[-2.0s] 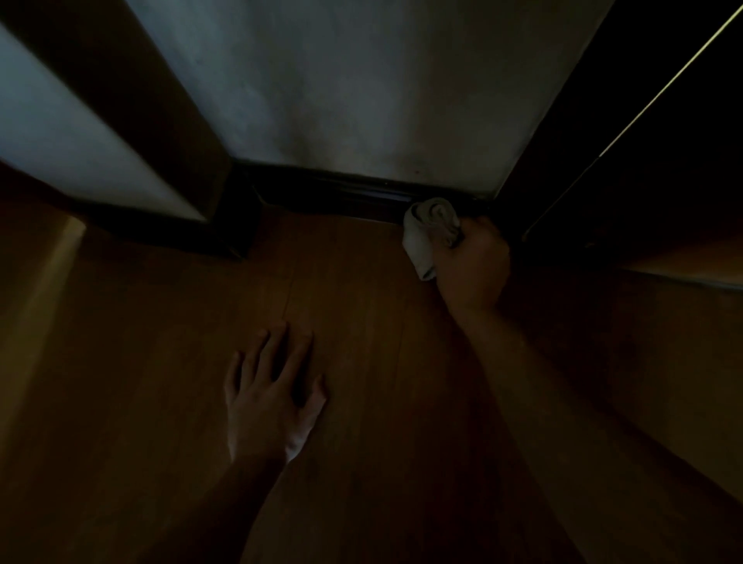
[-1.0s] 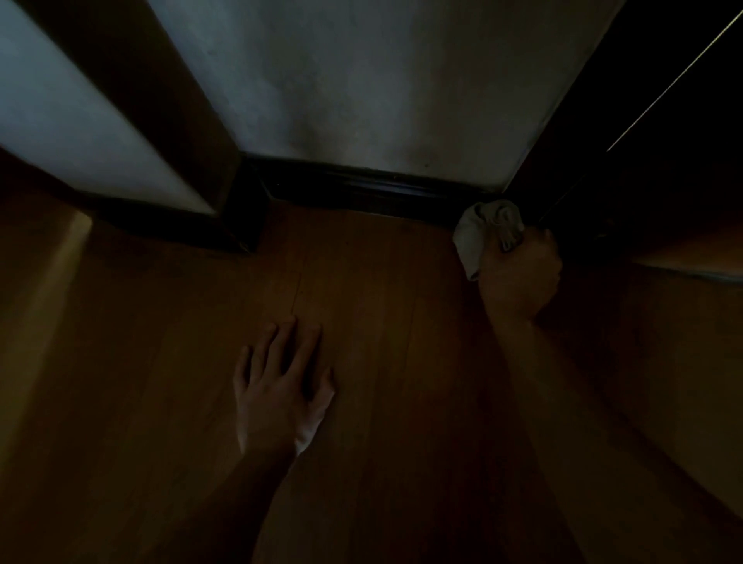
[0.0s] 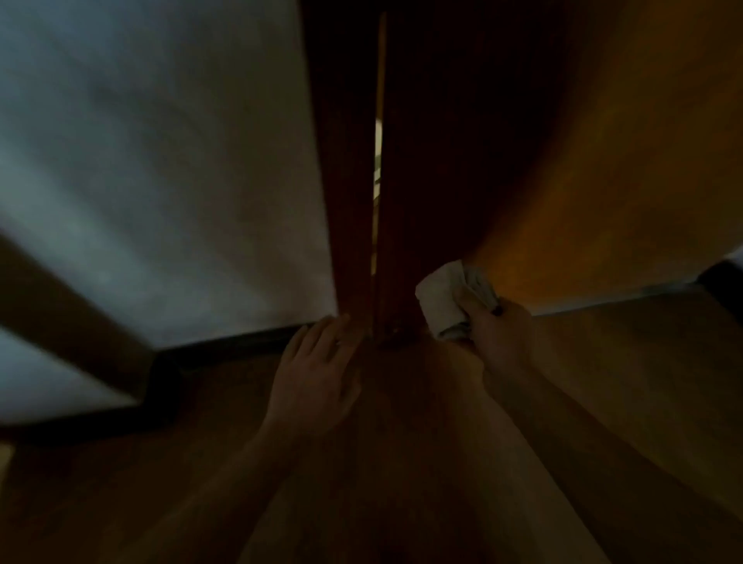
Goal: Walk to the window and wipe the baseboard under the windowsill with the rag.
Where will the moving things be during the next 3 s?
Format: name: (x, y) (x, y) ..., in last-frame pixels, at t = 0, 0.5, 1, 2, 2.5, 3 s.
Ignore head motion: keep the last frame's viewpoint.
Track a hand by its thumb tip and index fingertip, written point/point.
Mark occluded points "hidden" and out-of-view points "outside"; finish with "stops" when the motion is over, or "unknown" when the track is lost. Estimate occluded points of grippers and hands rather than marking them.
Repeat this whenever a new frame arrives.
folded gray rag: (450, 298) outside (724, 167) outside outside outside
left hand: (359, 380)/(359, 336) (479, 224)/(528, 159) (479, 210)/(530, 142) (696, 269)/(739, 250) (661, 356)/(681, 348) (656, 358)/(675, 347)
right hand: (460, 288)/(457, 297) outside (721, 155)/outside outside outside outside

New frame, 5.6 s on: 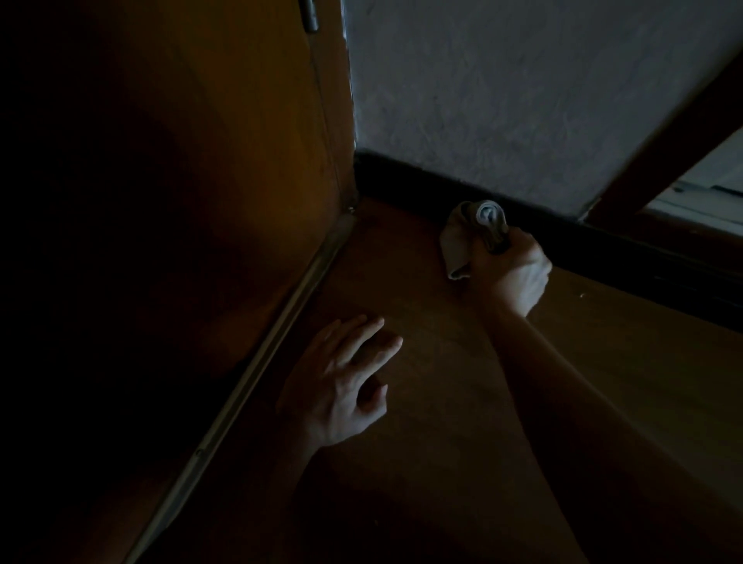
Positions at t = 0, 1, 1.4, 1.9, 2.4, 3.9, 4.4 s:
folded gray rag: (471, 235) (481, 238) (480, 237) (466, 232) (531, 255) (577, 273) (570, 267)
left hand: (385, 389)/(397, 338) (384, 389)/(394, 340) (385, 389)/(395, 340) (385, 390)/(395, 340) (386, 385)/(396, 340) (406, 390)/(404, 343) (455, 397)/(450, 349)
right hand: (487, 233)/(494, 242) (498, 237)/(505, 245) (499, 235)/(505, 244) (482, 230)/(487, 239) (550, 253)/(553, 261) (597, 274)/(600, 285) (588, 268)/(592, 275)

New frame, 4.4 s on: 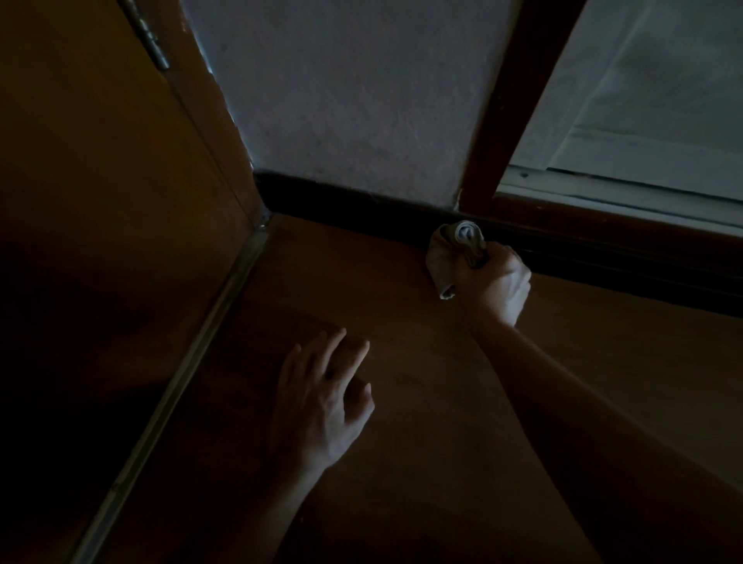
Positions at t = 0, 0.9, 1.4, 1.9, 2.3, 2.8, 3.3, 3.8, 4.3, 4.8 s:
folded gray rag: (454, 252) (419, 244) (472, 257) (465, 253) (458, 252) (505, 264) (429, 245) (486, 258) (538, 271) (537, 272)
left hand: (368, 387)/(362, 343) (369, 390)/(363, 344) (368, 390)/(362, 344) (366, 391)/(361, 344) (366, 388)/(361, 345) (364, 388)/(360, 345) (365, 392)/(361, 345) (363, 388)/(362, 345) (436, 402)/(421, 354) (437, 404)/(422, 356)
right hand: (466, 251)/(474, 257) (430, 243)/(436, 245) (488, 257)/(492, 263) (476, 253)/(485, 257) (468, 249)/(479, 256) (521, 263)/(528, 272) (437, 243)/(448, 248) (494, 258)/(504, 262) (554, 273)/(560, 277) (552, 274)/(559, 276)

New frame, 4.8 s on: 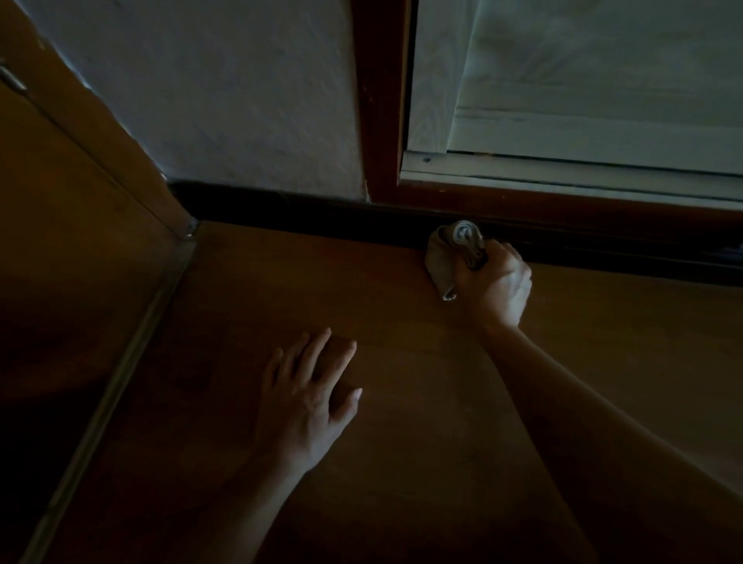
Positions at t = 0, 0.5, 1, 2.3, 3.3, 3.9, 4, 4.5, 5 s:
folded gray rag: (453, 254) (399, 245) (486, 256) (521, 261) (545, 265) (545, 263) (544, 264) (472, 254) (503, 256)
left hand: (361, 392)/(350, 347) (362, 395)/(351, 348) (468, 392)/(462, 336) (482, 394)/(469, 346) (477, 394)/(468, 346) stops
right hand: (465, 254)/(474, 255) (403, 243)/(418, 249) (500, 258)/(507, 260) (534, 264)/(543, 264) (565, 268)/(569, 267) (564, 266)/(570, 271) (561, 268)/(566, 275) (485, 255)/(493, 253) (516, 256)/(522, 256)

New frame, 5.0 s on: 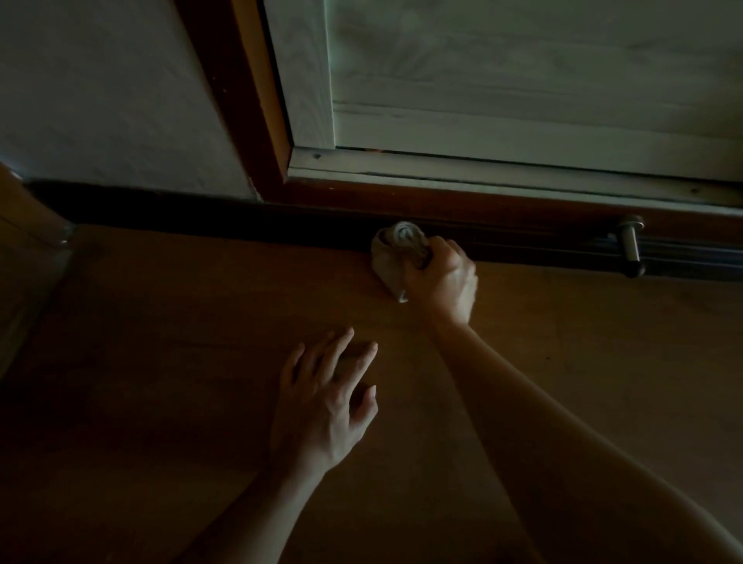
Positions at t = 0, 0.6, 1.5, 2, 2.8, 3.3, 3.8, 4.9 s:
folded gray rag: (398, 254) (451, 256) (496, 261) (501, 262) (535, 267) (495, 262) (428, 255) (549, 269)
left hand: (371, 391)/(369, 346) (372, 389)/(369, 346) (394, 367)/(385, 330) (394, 366)/(384, 330) (394, 364)/(384, 331) (392, 364)/(384, 328) (394, 364)/(386, 328) (465, 360)/(459, 324)
right hand: (408, 253)/(418, 252) (463, 261)/(476, 252) (509, 267)/(515, 265) (510, 262)/(519, 260) (551, 270)/(555, 264) (508, 266)/(515, 261) (433, 254)/(445, 252) (565, 271)/(571, 263)

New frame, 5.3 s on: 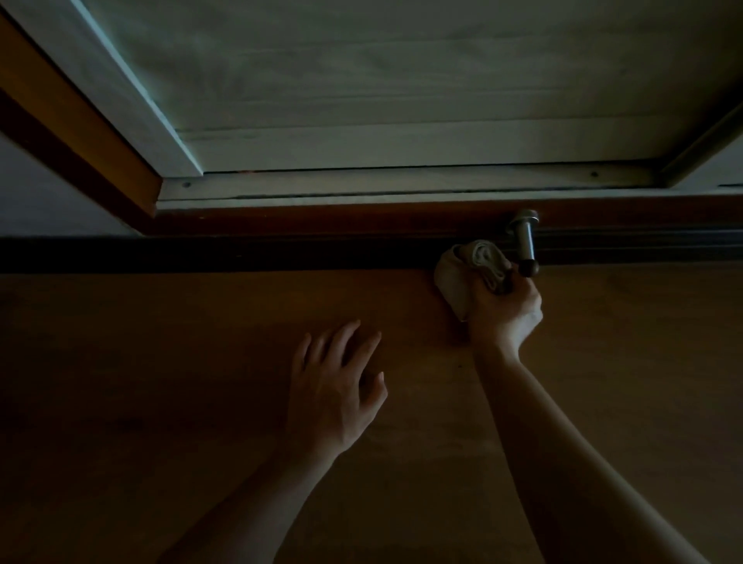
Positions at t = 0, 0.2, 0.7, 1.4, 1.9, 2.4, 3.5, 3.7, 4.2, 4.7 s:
folded gray rag: (469, 272) (441, 272) (512, 274) (523, 271) (471, 272) (555, 271) (578, 271) (592, 270) (592, 272) (583, 271)
left hand: (382, 373)/(373, 337) (406, 374)/(398, 328) (422, 376)/(403, 320) (423, 375)/(405, 322) (421, 378)/(407, 326) (424, 376)/(410, 321) (547, 380)/(537, 339) (545, 381)/(533, 337) (539, 379)/(530, 335) (540, 377)/(532, 334)
right hand: (482, 272)/(495, 266) (454, 274)/(466, 266) (530, 271)/(537, 264) (537, 269)/(552, 267) (482, 268)/(498, 268) (563, 266)/(577, 267) (592, 270)/(600, 268) (604, 273)/(614, 267) (605, 271)/(613, 268) (598, 274)/(607, 266)

